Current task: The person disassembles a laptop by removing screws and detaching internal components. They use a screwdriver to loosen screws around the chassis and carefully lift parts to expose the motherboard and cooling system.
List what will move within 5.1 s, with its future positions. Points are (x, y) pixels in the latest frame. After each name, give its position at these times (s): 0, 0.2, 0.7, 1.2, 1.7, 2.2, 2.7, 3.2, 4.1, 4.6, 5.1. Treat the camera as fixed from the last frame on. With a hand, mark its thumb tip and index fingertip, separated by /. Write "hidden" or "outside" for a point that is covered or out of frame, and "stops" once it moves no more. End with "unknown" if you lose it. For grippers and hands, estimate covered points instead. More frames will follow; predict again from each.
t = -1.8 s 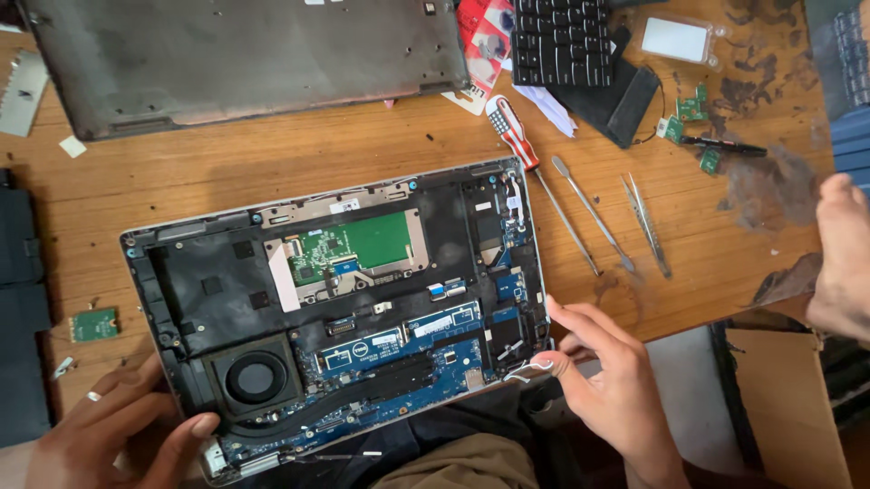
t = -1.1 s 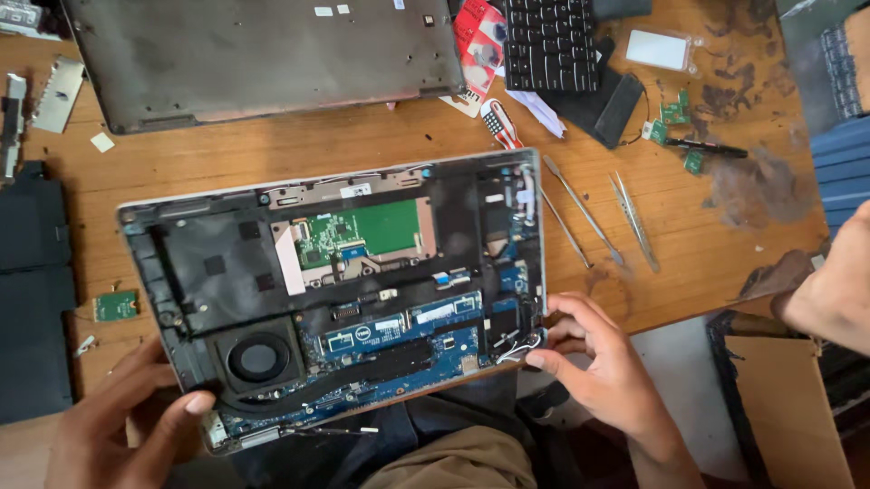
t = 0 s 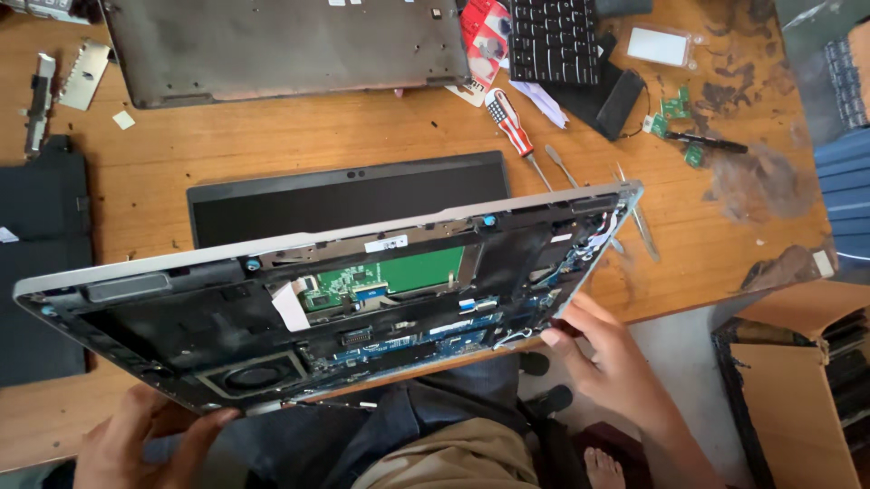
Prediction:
laptop with exposed motherboard: (364, 310) (366, 315) (366, 327) (361, 318) (363, 313) (357, 310) (357, 313) (367, 297) (354, 294) (353, 300) (354, 293)
left hand: (218, 416)/(194, 381) (222, 417)/(193, 379) (227, 411)/(187, 379) (225, 410)/(192, 382) (228, 415)/(193, 395) (220, 405)/(190, 380) (218, 408)/(194, 378) (224, 413)/(198, 384) (223, 419)/(187, 401) (227, 430)/(183, 407) (220, 420)/(182, 398)
right hand: (543, 333)/(539, 314) (538, 330)/(540, 317) (537, 331)/(538, 316) (532, 324)/(532, 309) (534, 329)/(536, 317) (538, 341)/(534, 310) (542, 338)/(535, 300) (549, 341)/(537, 303) (556, 346)/(545, 312) (551, 346)/(541, 305) (545, 343)/(542, 308)

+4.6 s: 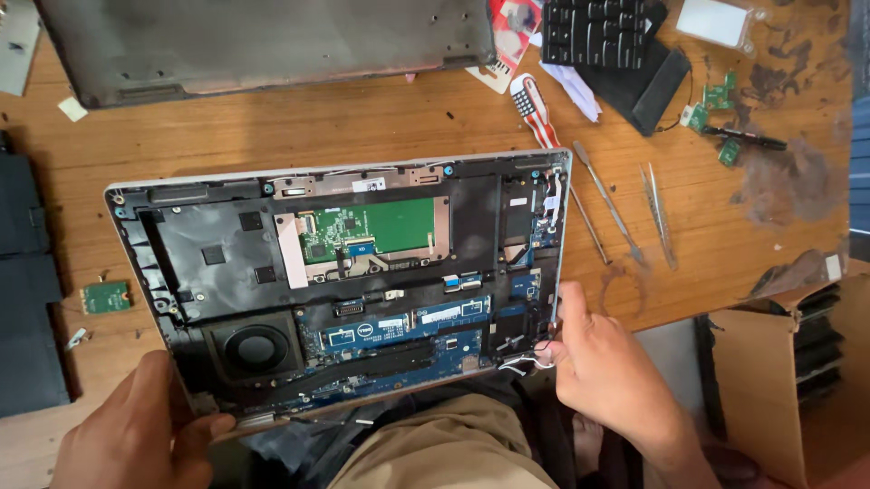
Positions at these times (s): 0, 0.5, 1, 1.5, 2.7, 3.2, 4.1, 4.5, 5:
laptop with exposed motherboard: (356, 288) (357, 282) (370, 280) (361, 284) (354, 305) (359, 302) (372, 305) (358, 313) (348, 313)
left hand: (220, 419)/(171, 397) (212, 411)/(168, 391) (214, 394)/(180, 383) (224, 401)/(177, 388) (251, 328)/(195, 273) (432, 227)/(397, 182) (433, 232)/(408, 169) (424, 227)/(411, 176) (420, 224)/(405, 178)
right hand: (567, 345)/(559, 301) (560, 341)/(560, 305) (558, 337)/(563, 306) (567, 315)/(562, 310) (545, 361)/(554, 342) (538, 376)/(556, 342) (551, 387)/(564, 360) (537, 368)/(560, 357) (551, 365)/(554, 352)

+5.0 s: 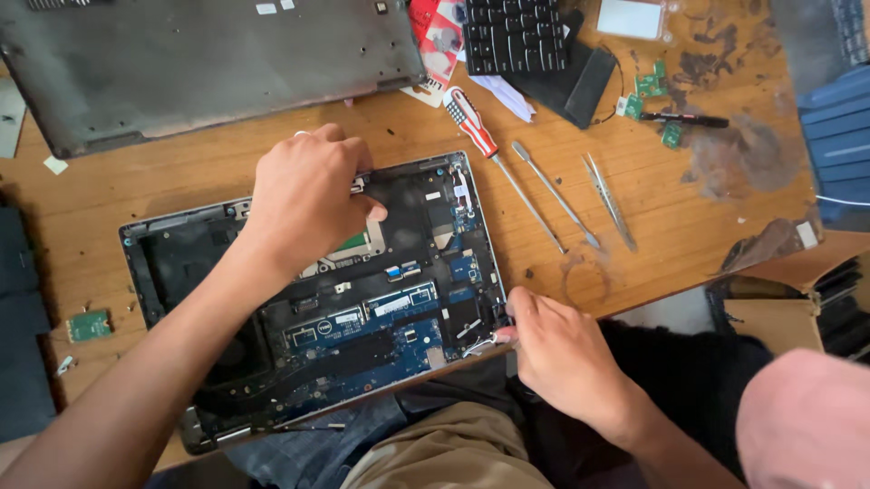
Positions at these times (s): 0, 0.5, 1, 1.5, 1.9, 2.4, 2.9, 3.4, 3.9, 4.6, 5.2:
laptop with exposed motherboard: (321, 293) (317, 292) (318, 292) (313, 295) (327, 286) (327, 286) (336, 280) (348, 289) (340, 277) (316, 283) (311, 286)
left hand: (380, 211)/(360, 171) (383, 210)/(360, 170) (379, 212)/(356, 172) (383, 215)/(350, 172) (344, 202)/(322, 157) (130, 454)/(132, 439) (194, 435)/(171, 443) (211, 433)/(171, 431) (176, 423)/(175, 436) (220, 436)/(150, 427) (213, 430)/(160, 431)
right hand: (521, 327)/(521, 314) (515, 327)/(518, 311) (504, 333)/(516, 322) (509, 334)/(519, 331) (524, 289)/(526, 317) (492, 305)/(511, 313) (490, 315)/(516, 315) (495, 322)/(524, 321) (465, 281)/(490, 276) (301, 256)/(284, 202) (504, 323)/(492, 249)

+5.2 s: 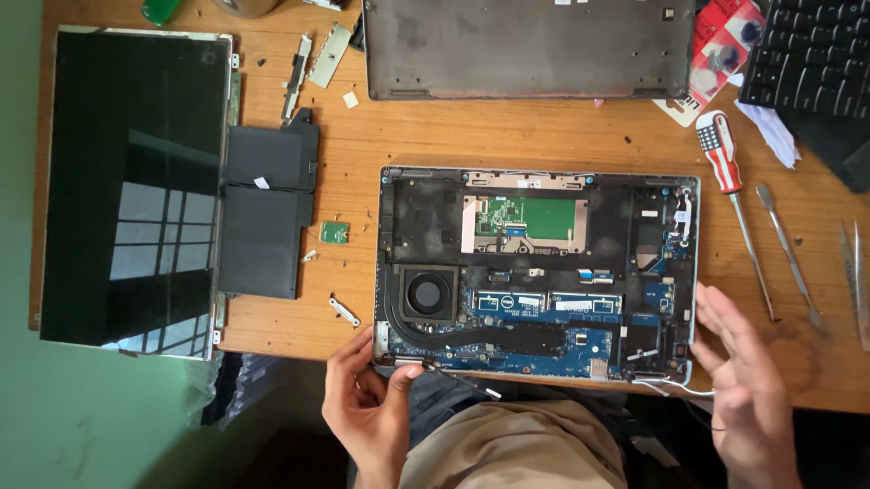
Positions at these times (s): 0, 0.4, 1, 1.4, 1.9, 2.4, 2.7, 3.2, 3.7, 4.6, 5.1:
laptop with exposed motherboard: (536, 276) (541, 275) (547, 281) (543, 276) (545, 269) (555, 277) (555, 275) (559, 277) (552, 274) (542, 278) (540, 277)
left hand: (412, 361)/(378, 345) (393, 349)/(372, 349) (394, 357)/(369, 361) (399, 357)/(375, 312) (400, 344)/(379, 307) (385, 331)/(363, 321) (392, 335)/(370, 323) (394, 334)/(377, 318) (391, 335)/(377, 298) (388, 343)/(373, 307) (392, 348)/(379, 312)
right hand: (731, 384)/(716, 297) (759, 396)/(722, 291) (724, 364)/(723, 277) (531, 236)/(548, 171) (503, 235)/(524, 154) (503, 254)/(543, 160) (512, 246)/(539, 153) (515, 245)/(541, 155) (514, 245)/(541, 152) (510, 246)/(538, 155) (507, 240)/(525, 165)

